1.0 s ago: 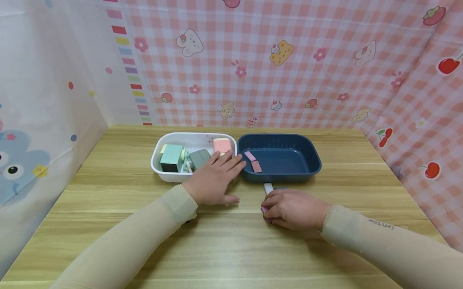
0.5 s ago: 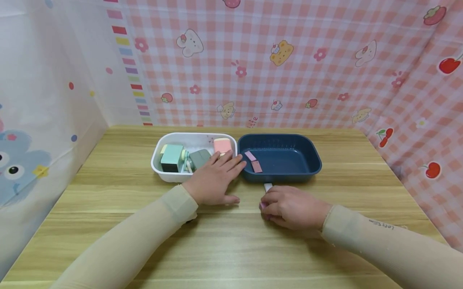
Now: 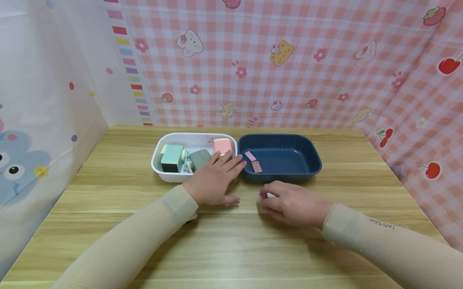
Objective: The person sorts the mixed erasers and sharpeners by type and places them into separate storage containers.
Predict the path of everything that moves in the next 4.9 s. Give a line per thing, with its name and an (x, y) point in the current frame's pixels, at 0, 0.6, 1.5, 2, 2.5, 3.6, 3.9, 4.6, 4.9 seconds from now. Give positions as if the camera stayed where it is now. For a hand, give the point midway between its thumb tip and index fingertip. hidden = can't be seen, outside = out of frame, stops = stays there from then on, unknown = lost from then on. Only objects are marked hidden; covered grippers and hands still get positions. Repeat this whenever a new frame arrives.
dark pink eraser: hidden hidden (267, 170) (269, 156) (267, 149) hidden hidden hidden hidden
right hand: (260, 206) (262, 198) (263, 180) (265, 167) (263, 160) (260, 155) stops

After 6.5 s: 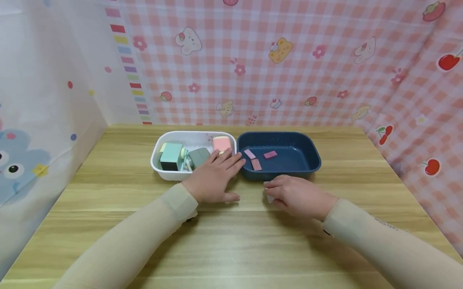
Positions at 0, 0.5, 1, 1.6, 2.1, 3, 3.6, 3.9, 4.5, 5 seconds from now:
white eraser: (269, 196) (269, 196) (269, 188) (266, 196) (262, 204) (262, 206) (263, 206) stops
right hand: (265, 195) (266, 198) (266, 196) (262, 199) (259, 208) stops

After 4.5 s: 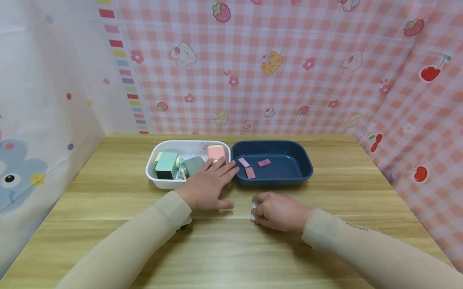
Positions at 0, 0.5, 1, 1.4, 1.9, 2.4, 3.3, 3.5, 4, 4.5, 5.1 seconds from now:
white eraser: (255, 210) (255, 212) (258, 191) (265, 171) (269, 162) (268, 156) (261, 153) (259, 153) (255, 155) stops
right hand: (251, 216) (253, 216) (256, 198) (262, 181) (266, 171) (265, 166) (259, 161) (257, 162) (254, 162) stops

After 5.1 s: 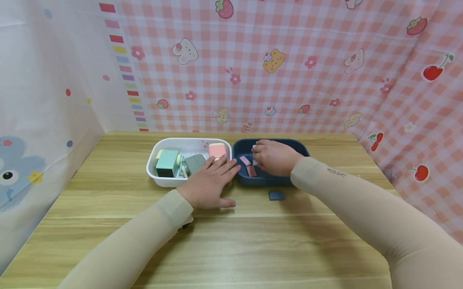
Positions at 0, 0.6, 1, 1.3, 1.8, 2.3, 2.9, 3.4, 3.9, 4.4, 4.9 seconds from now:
white eraser: (254, 156) (259, 158) (262, 160) stops
right hand: (254, 163) (255, 163) (259, 164) (264, 165) (266, 172) (265, 188) (268, 194) (269, 199) (268, 201) (268, 197) (267, 196)

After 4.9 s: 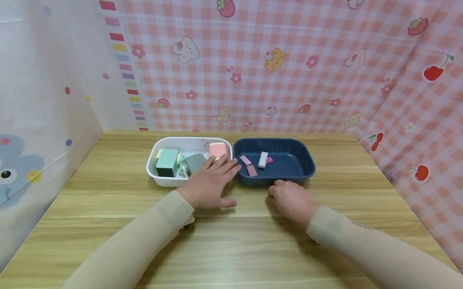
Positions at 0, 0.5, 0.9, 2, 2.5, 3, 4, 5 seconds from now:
dark blue-gray eraser: (270, 197) (265, 202) (264, 201) (261, 189) (263, 179) (269, 164) (276, 153) (272, 153)
right hand: (268, 196) (263, 201) (263, 202) (260, 198) (262, 188) (267, 177) (274, 164) (270, 162)

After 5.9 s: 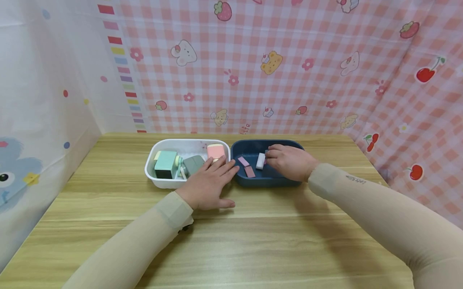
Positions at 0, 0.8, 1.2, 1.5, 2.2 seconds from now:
dark blue-gray eraser: (268, 161) (273, 172) stops

